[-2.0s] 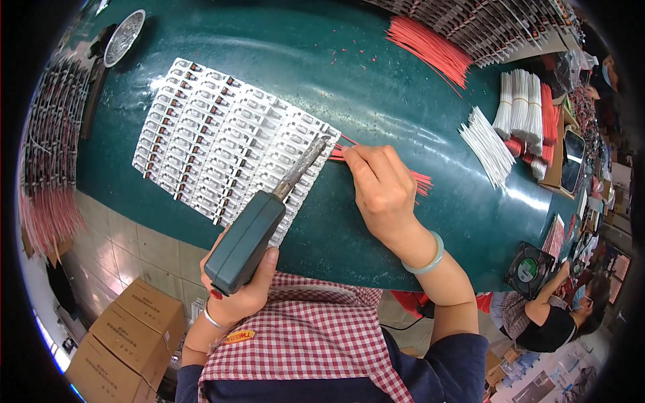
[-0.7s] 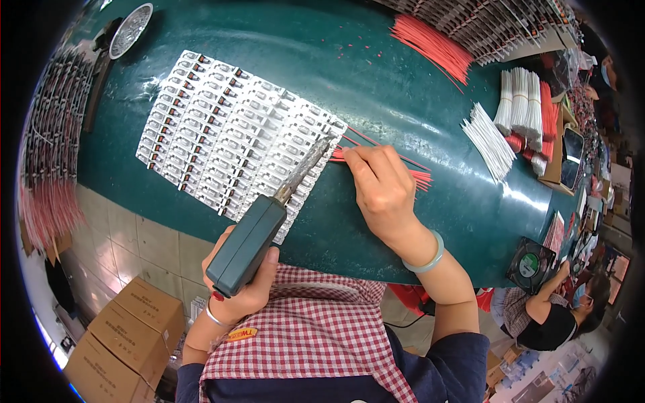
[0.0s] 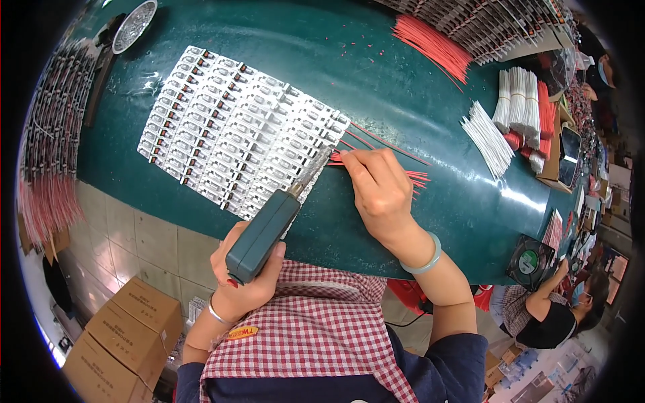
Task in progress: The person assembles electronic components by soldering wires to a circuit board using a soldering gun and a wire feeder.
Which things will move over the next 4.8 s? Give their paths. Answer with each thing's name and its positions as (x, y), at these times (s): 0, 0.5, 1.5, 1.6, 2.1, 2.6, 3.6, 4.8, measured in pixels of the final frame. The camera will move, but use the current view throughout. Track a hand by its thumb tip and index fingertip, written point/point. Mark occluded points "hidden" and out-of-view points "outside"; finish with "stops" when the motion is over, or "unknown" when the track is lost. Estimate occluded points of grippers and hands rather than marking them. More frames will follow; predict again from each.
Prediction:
dark green soldering gun: (268, 228) (260, 234) (268, 238) (268, 238) (253, 247) (262, 246) (254, 255) (252, 257)
small bunch of red wires: (380, 170) (380, 170) (376, 178) (376, 178) (372, 180) (369, 189) (365, 196) (363, 196)
left hand: (278, 247)/(272, 234) (273, 252)/(267, 241) (275, 253)/(267, 243) (275, 254)/(268, 244) (267, 263)/(261, 250) (270, 263)/(265, 251) (264, 270)/(258, 257) (265, 270)/(257, 256)
right hand: (354, 172)/(350, 154) (352, 172)/(350, 154) (349, 181)/(345, 161) (348, 180)/(344, 161) (347, 183)/(343, 166) (346, 185)/(337, 169) (341, 192)/(335, 179) (340, 192)/(333, 180)

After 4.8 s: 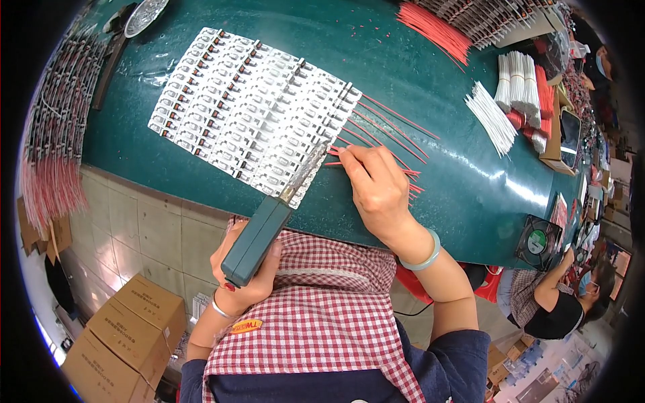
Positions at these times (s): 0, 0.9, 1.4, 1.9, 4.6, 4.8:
dark green soldering gun: (262, 233) (254, 234) (252, 236) (244, 230) (254, 247) (260, 244)
small bunch of red wires: (375, 167) (402, 173) (466, 170) (376, 174) (367, 182) (367, 184)
left hand: (275, 247)/(268, 231) (269, 247)/(261, 232) (268, 250)/(259, 235) (264, 252)/(256, 238) (267, 259)/(261, 247) (270, 258)/(263, 244)
right hand: (352, 165)/(345, 151) (388, 170)/(382, 156) (428, 171)/(427, 160) (356, 167)/(351, 161) (340, 174)/(335, 165) (339, 174)/(335, 167)

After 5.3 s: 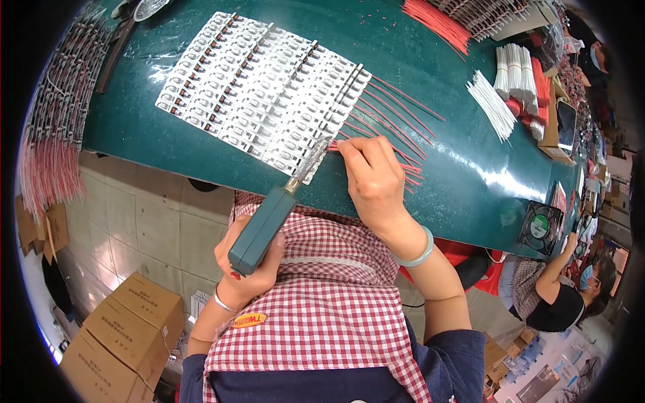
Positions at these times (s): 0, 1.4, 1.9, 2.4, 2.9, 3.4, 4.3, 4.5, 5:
dark green soldering gun: (267, 223) (255, 235) (255, 237) (263, 238) (249, 246) (256, 246) (248, 254) (249, 256) (254, 255)
small bunch of red wires: (376, 162) (370, 169) (364, 177) (365, 177) (363, 178) (361, 182) (358, 187) stops
left hand: (279, 238)/(273, 226) (271, 249)/(264, 237) (268, 253)/(261, 238) (273, 251)/(264, 239) (264, 256)/(256, 243) (266, 257)/(260, 245) (263, 264)/(253, 251) (263, 265)/(254, 253) (265, 263)/(257, 255)
right hand: (348, 153)/(345, 144) (345, 164)/(338, 152) (339, 173)/(335, 162) (339, 173)/(334, 161) (339, 173)/(333, 162) (335, 180)/(329, 170) (333, 183)/(328, 174) (330, 193)/(326, 180) (328, 193)/(324, 179)

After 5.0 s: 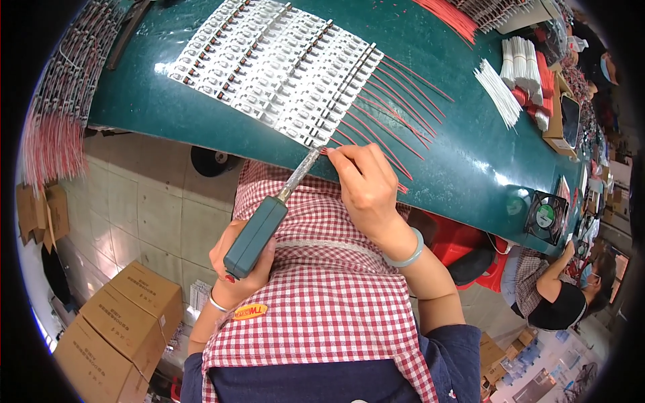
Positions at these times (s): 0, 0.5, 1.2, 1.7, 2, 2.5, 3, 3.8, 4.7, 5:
dark green soldering gun: (260, 230) (246, 230) (232, 192) (236, 179) (241, 180) (241, 178) (241, 176) (240, 175) (312, 118) (322, 115)
small bunch of red wires: (365, 168) (369, 167) (438, 26) stops
small bunch of white wires: hidden hidden hidden hidden hidden (501, 95) (511, 89) (478, 88) (420, 86) (419, 88)
left hand: (271, 240)/(263, 230) (263, 241)/(255, 226) (254, 206)/(244, 185) (258, 195)/(252, 168) (263, 198)/(258, 172) (263, 195)/(255, 170) (266, 192)/(259, 167) (268, 197)/(262, 164) (326, 143)/(321, 126) (330, 137)/(327, 123)
right hand: (339, 168)/(335, 151) (342, 158)/(338, 151) (456, 49)/(456, 38) (487, 92)/(488, 89) (492, 87)/(493, 84) (490, 84)/(490, 80) (499, 76)/(497, 72) (468, 94)/(465, 93) (396, 86)/(392, 70) (396, 92)/(393, 71)

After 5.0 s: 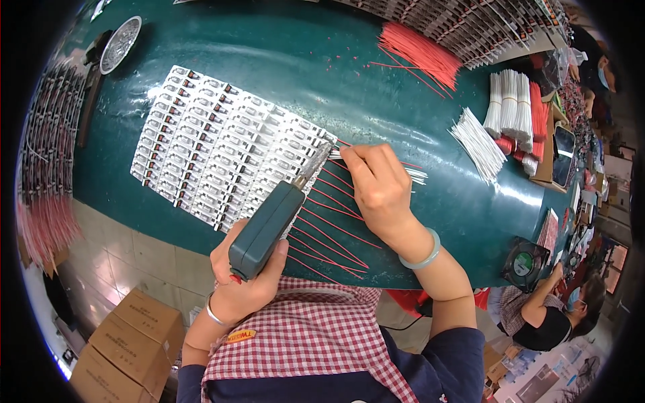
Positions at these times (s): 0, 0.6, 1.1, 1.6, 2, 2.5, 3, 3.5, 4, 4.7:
dark green soldering gun: (272, 223) (268, 231) (265, 239) (276, 240) (264, 248) (261, 251) (271, 251) (252, 265) (264, 259) (268, 257)
small bunch of white wires: (380, 165) (381, 165) (375, 173) (377, 174) (376, 175) (371, 182) (371, 182) (371, 181) (367, 192) (366, 191)
left hand: (281, 244)/(276, 233) (278, 248)/(274, 237) (274, 258)/(269, 242) (280, 259)/(270, 245) (275, 261)/(269, 250) (271, 266)/(265, 252) (274, 267)/(265, 255) (265, 268)/(260, 258) (269, 272)/(261, 258) (271, 273)/(263, 263)
right hand: (355, 171)/(350, 149) (354, 170)/(348, 150) (350, 170)/(343, 158) (350, 173)/(343, 158) (347, 178)/(344, 157) (346, 182)/(337, 166) (342, 183)/(337, 166) (342, 186)/(337, 167) (342, 192)/(332, 175) (341, 192)/(331, 177)

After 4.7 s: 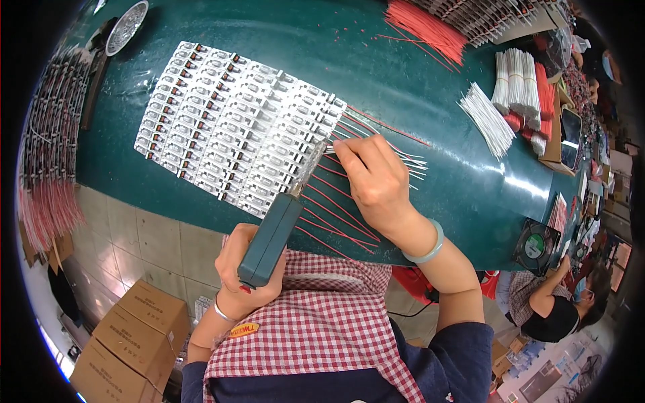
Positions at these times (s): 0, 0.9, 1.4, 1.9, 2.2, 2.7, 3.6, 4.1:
dark green soldering gun: (274, 231) (263, 240) (269, 239) (254, 252) (261, 248) (258, 253) (260, 252) (252, 259)
small bunch of white wires: (377, 160) (372, 168) (371, 169) (369, 175) (365, 179) (365, 179) (361, 186) (361, 185)
left hand: (278, 248)/(269, 236) (271, 251)/(267, 240) (274, 253)/(265, 241) (268, 259)/(259, 246) (269, 260)/(262, 246) (269, 260)/(263, 249) (267, 264)/(260, 254) (264, 265)/(258, 255)
right hand: (351, 163)/(341, 145) (343, 171)/(337, 151) (344, 169)/(335, 151) (345, 171)/(336, 158) (341, 177)/(331, 161) (339, 175)/(331, 161) (337, 183)/(327, 169) (335, 181)/(327, 169)

